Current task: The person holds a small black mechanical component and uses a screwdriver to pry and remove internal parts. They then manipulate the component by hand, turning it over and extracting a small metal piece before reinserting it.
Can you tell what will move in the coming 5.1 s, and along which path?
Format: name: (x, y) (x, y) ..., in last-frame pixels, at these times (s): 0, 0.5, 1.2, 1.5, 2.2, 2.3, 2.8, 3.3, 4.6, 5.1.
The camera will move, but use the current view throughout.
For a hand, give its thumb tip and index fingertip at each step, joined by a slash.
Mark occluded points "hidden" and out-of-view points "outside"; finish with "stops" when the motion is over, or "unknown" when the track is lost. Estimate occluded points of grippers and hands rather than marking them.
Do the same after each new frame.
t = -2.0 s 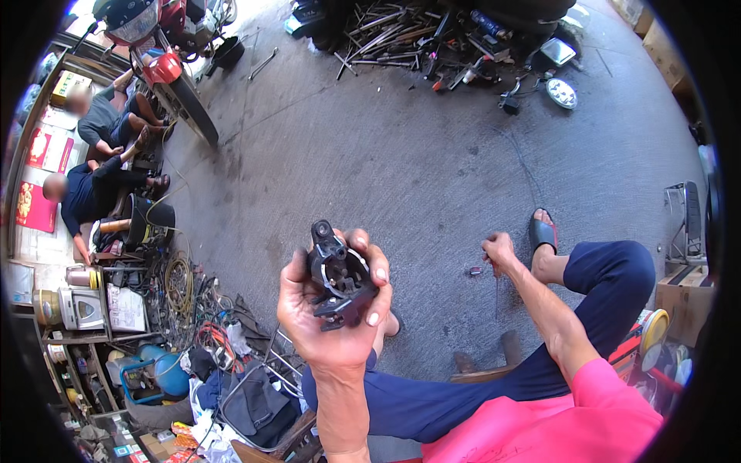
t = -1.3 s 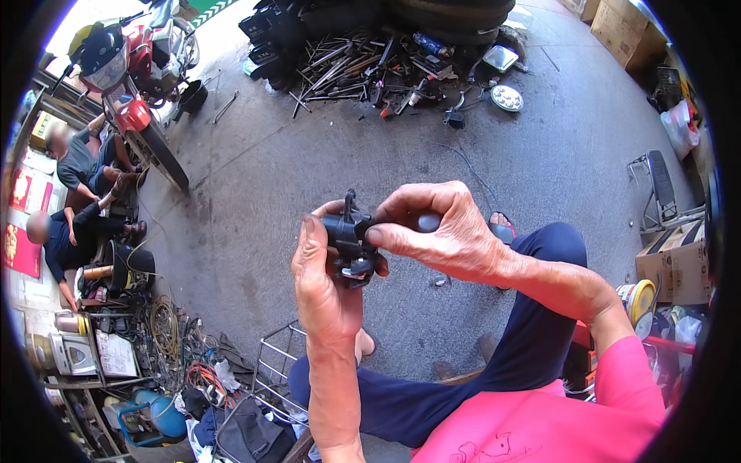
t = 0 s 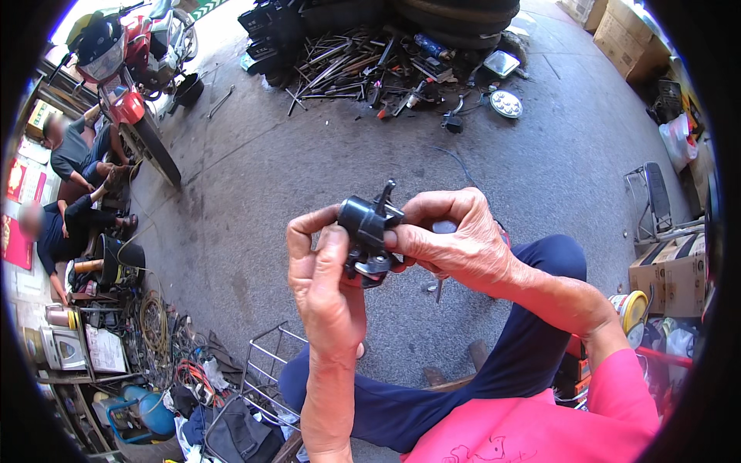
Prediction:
black ignition lock housing: (369, 235) (367, 250) (362, 307) (367, 314) (375, 313) (376, 312) (355, 300) (369, 314) (373, 303) (373, 302)
red-handled screwdriver: (442, 264) (449, 256) (443, 275) (435, 291) (435, 298) (436, 300) (436, 289) (443, 285) hidden hidden
left hand: (332, 233)/(329, 210) (311, 247)/(354, 227) (326, 262)/(376, 268) (297, 263)/(366, 280) (328, 273)/(360, 292) (325, 273)/(360, 291) (318, 266)/(355, 285) (311, 284)/(350, 292) (351, 288)/(355, 292) (351, 287)/(347, 286)
right hand: (388, 236)/(391, 240) (399, 259)/(397, 259) (410, 291)/(386, 269) (400, 322)/(377, 287) (398, 333)/(383, 296) (400, 333)/(384, 299) (396, 317)/(387, 302) (408, 316)/(390, 300) (381, 305)/(379, 299) (390, 308)/(387, 301)

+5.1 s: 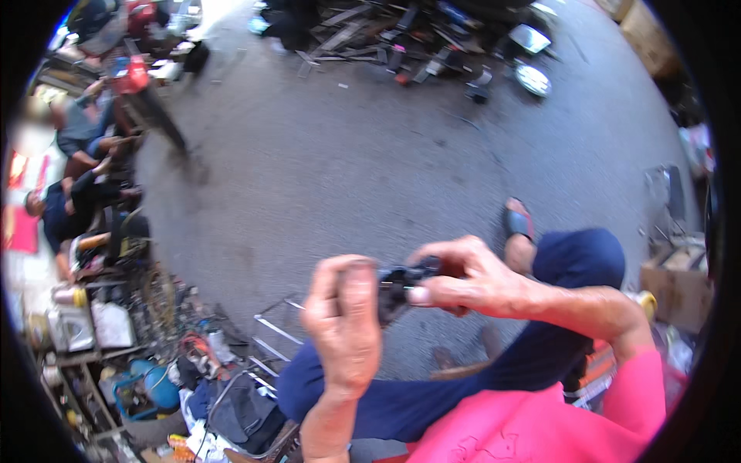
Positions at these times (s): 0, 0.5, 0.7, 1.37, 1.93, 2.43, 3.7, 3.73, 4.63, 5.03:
black ignition lock housing: (396, 287) (386, 236) (400, 234) (390, 234) (390, 239) (386, 241) (359, 292) (360, 290) (374, 276) (372, 273)
left hand: (374, 271)/(366, 268) (361, 227)/(371, 223) (381, 230)/(382, 226) (370, 235)/(372, 228) (368, 239)/(371, 234) (367, 241)/(369, 236) (302, 263)/(356, 255) (305, 264)/(359, 258) (317, 279)/(365, 255) (337, 265)/(364, 249)
right hand: (415, 295)/(409, 285) (403, 215)/(404, 221) (401, 227)/(410, 226) (400, 231)/(402, 223) (397, 237)/(404, 230) (397, 239)/(403, 229) (386, 272)/(389, 279) (385, 271)/(389, 277) (382, 312)/(381, 240) (384, 304)/(386, 241)

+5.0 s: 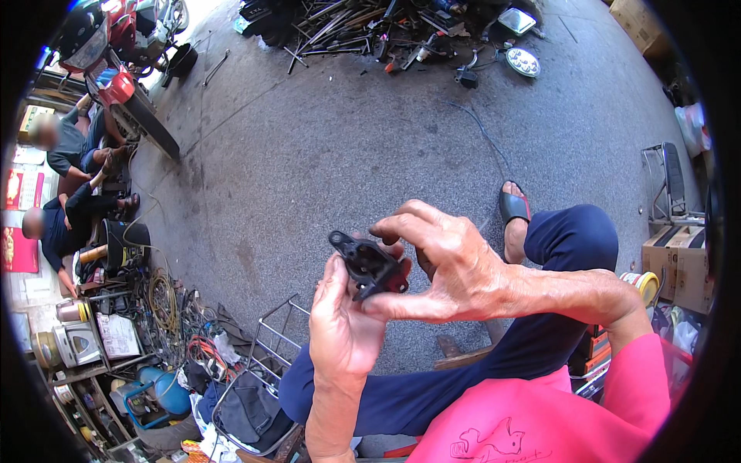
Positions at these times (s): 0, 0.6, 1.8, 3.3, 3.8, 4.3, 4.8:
black ignition lock housing: (369, 266) (358, 289) (361, 309) (370, 314) (368, 306) (343, 283) (341, 290)
red-handled screwdriver: hidden hidden (470, 229) (458, 236) (490, 203) (513, 176) (529, 156)
left hand: (335, 260)/(361, 241) (310, 292)/(311, 260) (313, 311)/(326, 278) (319, 312)/(337, 283) (319, 310)/(327, 286) (297, 273)/(335, 248) (385, 279)/(298, 251)
right hand: (383, 297)/(382, 233) (396, 313)/(382, 247) (401, 330)/(379, 261) (410, 331)/(383, 267) (400, 330)/(387, 257) (406, 296)/(392, 213) (569, 39)/(554, 46)

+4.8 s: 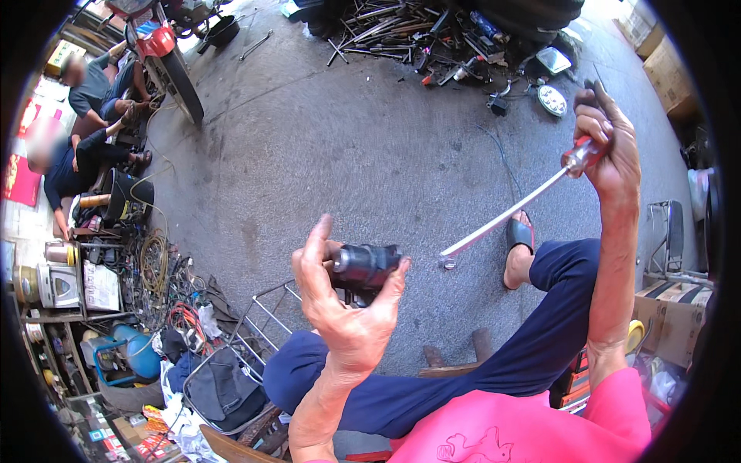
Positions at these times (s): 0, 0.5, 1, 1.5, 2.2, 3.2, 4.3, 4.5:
black ignition lock housing: (364, 270) (379, 277) (370, 263) (371, 255) (356, 264) (327, 277) (317, 276) (314, 277)
red-handled screwdriver: (549, 182) (549, 194) (543, 180) (558, 211) (469, 211) (504, 242) (478, 254) (477, 259)
left hand: (405, 267)/(330, 224) (412, 276)/(348, 251) (324, 237)/(368, 245) (324, 238)/(371, 227) (330, 263)/(345, 236) (289, 281)/(303, 254) (242, 279)/(288, 257) (237, 283)/(285, 260)
right hand: (601, 85)/(587, 89) (591, 84)/(579, 93) (630, 69)/(615, 80) unknown

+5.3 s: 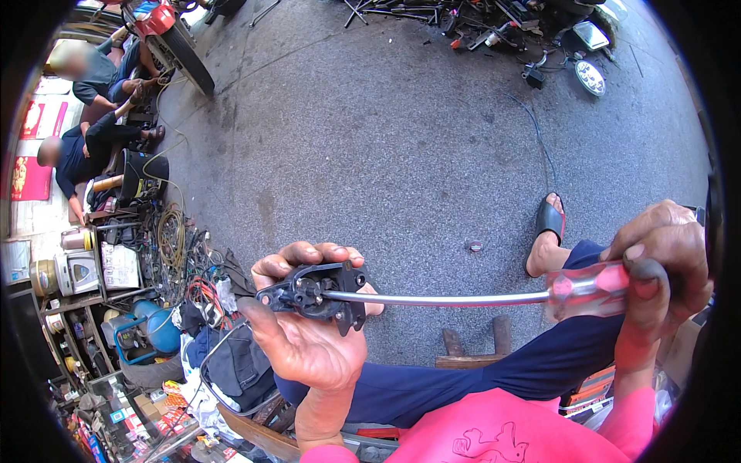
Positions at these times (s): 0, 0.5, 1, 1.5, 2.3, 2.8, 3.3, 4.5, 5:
black ignition lock housing: (316, 295) (308, 301) (293, 311) (261, 303) (300, 296) (316, 286) (314, 298) (328, 292) (309, 290)
red-handled screwdriver: (527, 299) (526, 311) (509, 307) (457, 324) (477, 295) (501, 249) (507, 259) (500, 276) (474, 278)
left hand: (230, 311)/(288, 276) (229, 321)/(282, 286) (220, 366)/(262, 304) (190, 350)/(224, 296) (225, 263)/(281, 257) (270, 253)/(311, 235) (278, 258)/(314, 243) (310, 256)/(326, 247) (295, 252)/(307, 243)
right hand: (632, 288)/(633, 250) (642, 304)/(636, 261) (609, 265)/(615, 244) (510, 352)/(537, 294) (522, 341)/(560, 270) (563, 266)/(571, 224) (568, 272)/(576, 226) (548, 297)/(555, 255) (515, 301)/(532, 264)

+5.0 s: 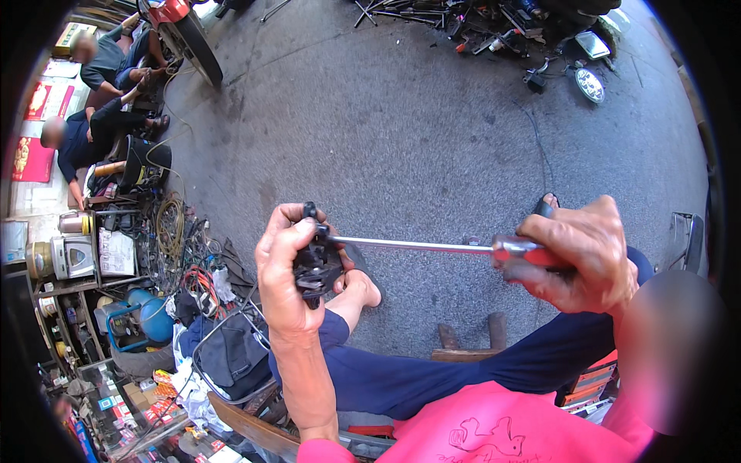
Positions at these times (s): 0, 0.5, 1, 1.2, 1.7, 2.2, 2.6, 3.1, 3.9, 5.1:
black ignition lock housing: (315, 259) (307, 254) (337, 259) (343, 258) (334, 256) (328, 253) (325, 259) (317, 258) (326, 258) (343, 234)
red-handled screwdriver: (475, 249) (466, 241) (481, 252) (483, 256) (469, 254) (490, 215) (490, 222) (475, 224) (481, 224) (515, 136)
left hand: (304, 221)/(316, 215) (290, 203)/(309, 206) (326, 213)/(342, 219) (334, 213)/(349, 220) (322, 216)/(340, 223) (302, 208)/(331, 213) (298, 215)/(322, 220) (291, 213)/(316, 217) (299, 214)/(327, 220) (323, 192)/(355, 200)
right hand: (514, 271)/(528, 235) (509, 257)/(505, 253) (508, 277)/(520, 260) (506, 280)/(523, 267) (499, 269)/(510, 235) (560, 182)/(553, 192) (559, 247)/(553, 195) (533, 239)/(540, 197) (563, 228)/(553, 164) (572, 91)/(558, 32)

